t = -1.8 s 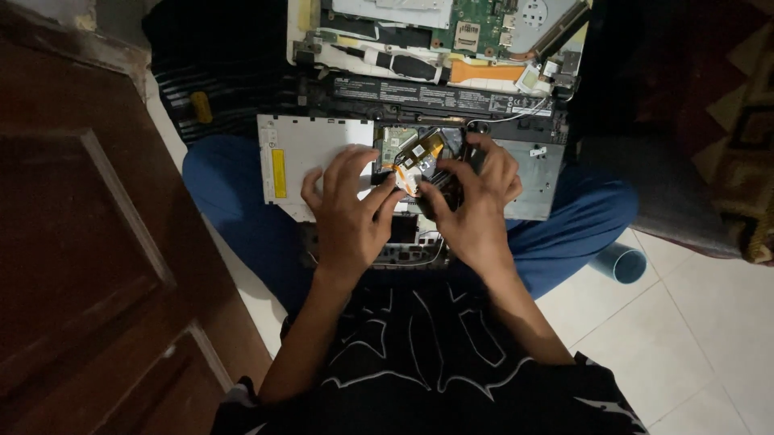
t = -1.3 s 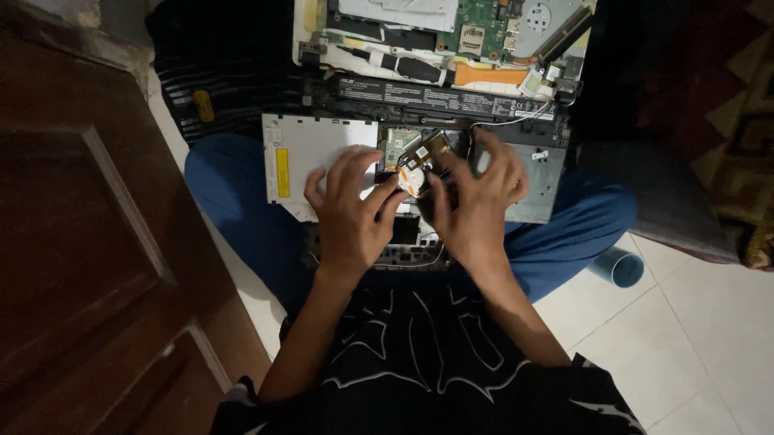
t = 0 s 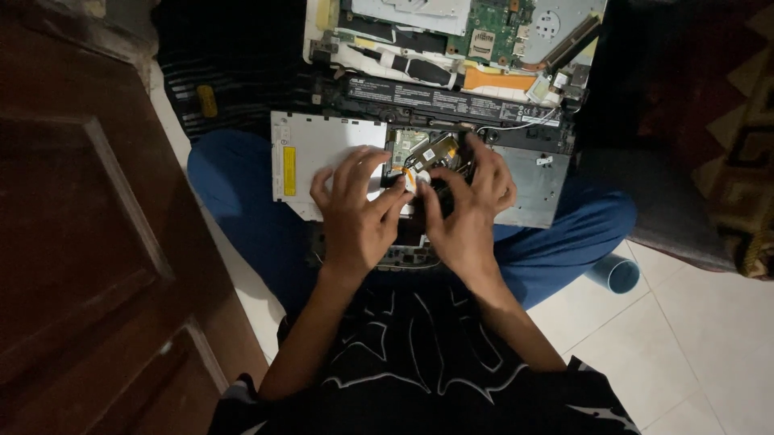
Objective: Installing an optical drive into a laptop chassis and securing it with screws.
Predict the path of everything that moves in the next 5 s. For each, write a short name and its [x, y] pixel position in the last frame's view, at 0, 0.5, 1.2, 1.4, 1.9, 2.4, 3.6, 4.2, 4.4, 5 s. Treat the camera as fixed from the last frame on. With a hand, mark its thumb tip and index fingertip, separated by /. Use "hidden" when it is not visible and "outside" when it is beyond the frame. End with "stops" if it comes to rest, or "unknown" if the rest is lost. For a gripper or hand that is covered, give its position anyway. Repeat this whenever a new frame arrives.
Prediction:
left hand: [410, 191]/[404, 184] [408, 191]/[405, 185] [409, 193]/[404, 185] [409, 193]/[403, 185] [411, 195]/[404, 175] [410, 194]/[407, 177] [411, 194]/[404, 170] [409, 182]/[401, 163] [403, 173]/[400, 155] [398, 173]/[394, 162]
right hand: [420, 179]/[432, 175] [420, 173]/[429, 176] [422, 167]/[432, 177] [422, 166]/[433, 176] [421, 166]/[431, 175] [422, 175]/[437, 185] [427, 170]/[437, 190] [417, 179]/[430, 170] [420, 178]/[425, 165] [421, 200]/[426, 181]

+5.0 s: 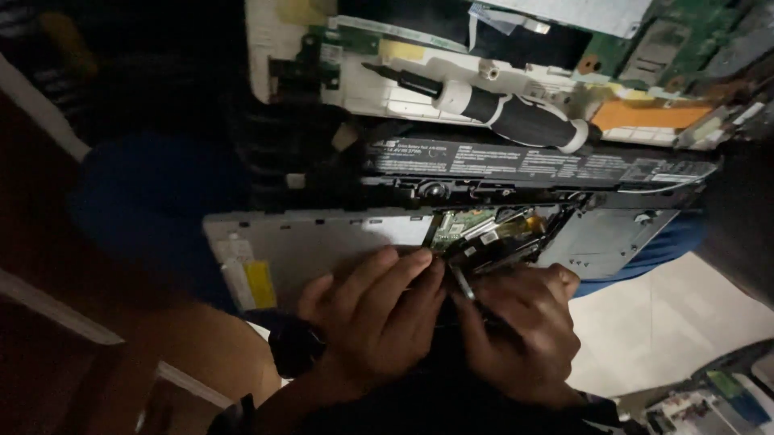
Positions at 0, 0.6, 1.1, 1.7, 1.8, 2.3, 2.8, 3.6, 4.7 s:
optical drive mechanism with round silver motor: [496, 248] [499, 255] [496, 256] [498, 255] [499, 255] [497, 250] [498, 251] [490, 254] [489, 262]
left hand: [439, 276]/[435, 262] [432, 288]/[438, 276] [429, 291]/[435, 285] [442, 290]/[444, 283] [438, 290]/[444, 286] [439, 288]/[441, 284] [446, 292]/[439, 274] [430, 307]/[430, 284] [427, 296]/[434, 279]
right hand: [464, 296]/[483, 293] [453, 312]/[463, 314] [445, 318]/[457, 313] [477, 309]/[491, 299] [482, 296]/[496, 282] [480, 283]/[493, 273] [475, 278]/[487, 268] [444, 291]/[446, 268] [453, 311]/[466, 292]

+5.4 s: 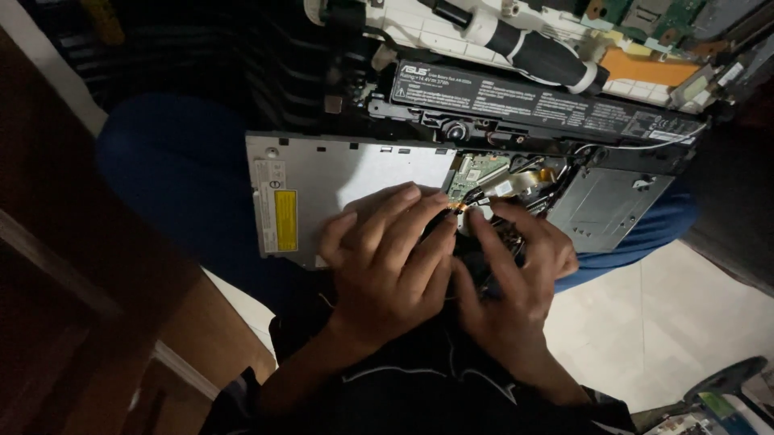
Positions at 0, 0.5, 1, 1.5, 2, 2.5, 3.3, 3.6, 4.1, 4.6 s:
left hand: [451, 231]/[453, 215] [448, 232]/[455, 217] [455, 232]/[455, 220] [457, 234]/[456, 215] [455, 234]/[455, 215] [456, 232]/[458, 215] [464, 246]/[473, 224] [468, 247]/[465, 202] [469, 242]/[468, 199] [494, 249]/[479, 209]
right hand: [453, 259]/[469, 214] [466, 237]/[473, 208] [461, 227]/[467, 212] [466, 242]/[480, 215] [464, 241]/[483, 213] [461, 240]/[472, 221] [502, 245]/[521, 205] [502, 250]/[536, 205] [493, 244]/[534, 192] [521, 214]/[564, 189]

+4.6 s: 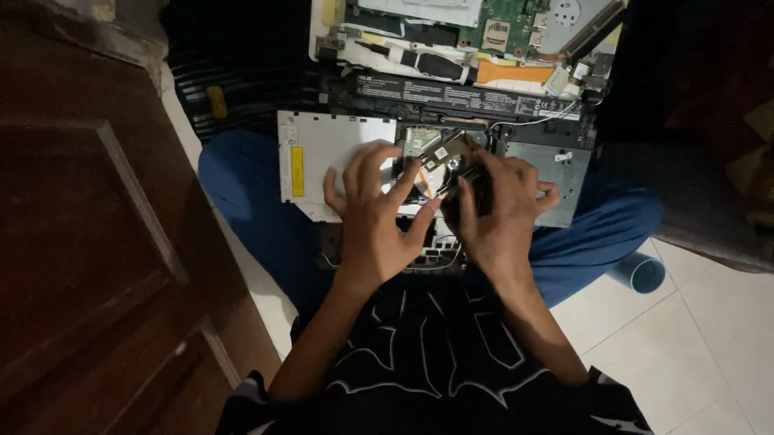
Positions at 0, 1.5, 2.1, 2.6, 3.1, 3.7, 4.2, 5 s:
black and white screwdriver: [428, 63] [428, 63] [428, 63] [428, 63] [438, 75] [521, 187] [528, 257] [526, 244]
optical drive mechanism with round silver motor: [443, 166] [440, 169] [436, 170] [440, 169] [448, 176] [450, 177] [461, 172] [467, 174]
left hand: [439, 200]/[421, 166] [444, 200]/[421, 168] [443, 200]/[420, 167] [436, 198]/[420, 167] [420, 195]/[410, 166] [449, 199]/[457, 169] [452, 208]/[468, 195] [451, 216]/[472, 195]
right hand: [459, 177]/[478, 151] [460, 165]/[451, 137] [453, 162]/[454, 147] [453, 98]/[465, 54] [451, 98]/[458, 67] [539, 211]/[543, 175] [529, 279]/[544, 253] [521, 258]/[532, 237]

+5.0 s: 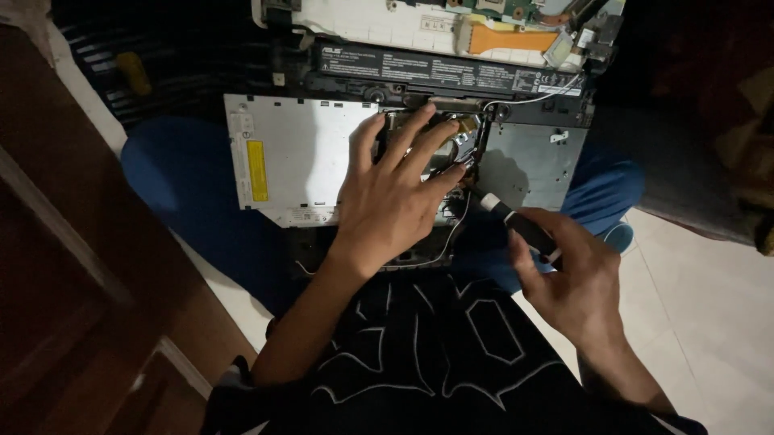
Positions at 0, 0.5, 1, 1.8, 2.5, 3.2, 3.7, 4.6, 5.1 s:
black and white screwdriver: [518, 222] [516, 224] [516, 224] [507, 191] [503, 198] [511, 199] [508, 192] [504, 192] [500, 193]
optical drive mechanism with round silver motor: [450, 146] [450, 146] [453, 146] [450, 152] [448, 149] [448, 164] [459, 173] [467, 170] [465, 168]
left hand: [434, 194]/[456, 169] [435, 193]/[456, 170] [437, 193]/[455, 170] [436, 194]/[453, 179] [438, 190]/[449, 175] [444, 198]/[455, 177] [455, 185]/[471, 177] [465, 186]/[498, 154] [487, 192]/[493, 169]
right hand: [513, 239]/[525, 215] [511, 240]/[523, 217] [509, 239]/[520, 218] [509, 195]/[519, 191] [492, 193]/[523, 172] [508, 197]/[522, 167] [507, 213]/[508, 162] [533, 212]/[504, 162] [507, 197]/[495, 157]

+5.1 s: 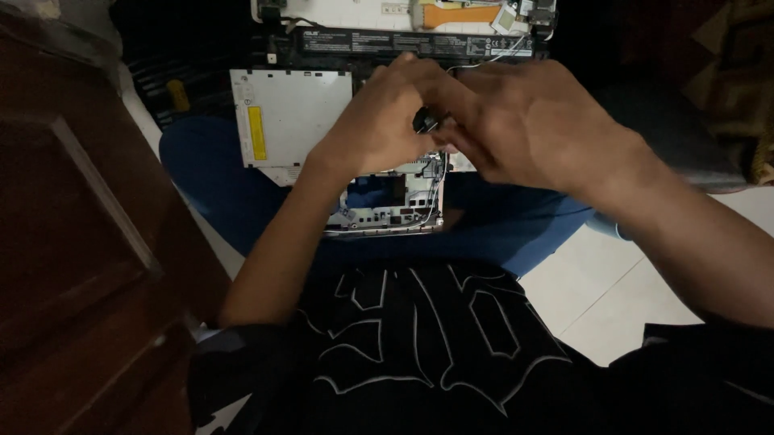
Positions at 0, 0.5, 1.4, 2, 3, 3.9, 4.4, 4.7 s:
black and white screwdriver: [448, 125] [442, 124] [449, 125] [486, 119] [615, 197] [602, 222] [563, 204] [513, 190]
optical drive mechanism with round silver motor: [426, 121] [418, 123] [416, 124] [420, 122] [402, 118] [408, 108] [424, 113] [414, 118]
left hand: [449, 142]/[450, 118] [436, 152]/[436, 126] [412, 146]/[430, 95] [415, 150]/[419, 132] [488, 144]/[483, 145] [472, 142]/[469, 144] [422, 149]/[422, 130] [410, 166]/[411, 143]
right hand: [452, 125]/[432, 85] [430, 136]/[421, 77] [461, 137]/[427, 88] [498, 129]/[491, 90] [604, 208]/[642, 178] [593, 232]/[623, 204] [560, 216]/[583, 195] [515, 203]/[528, 179]

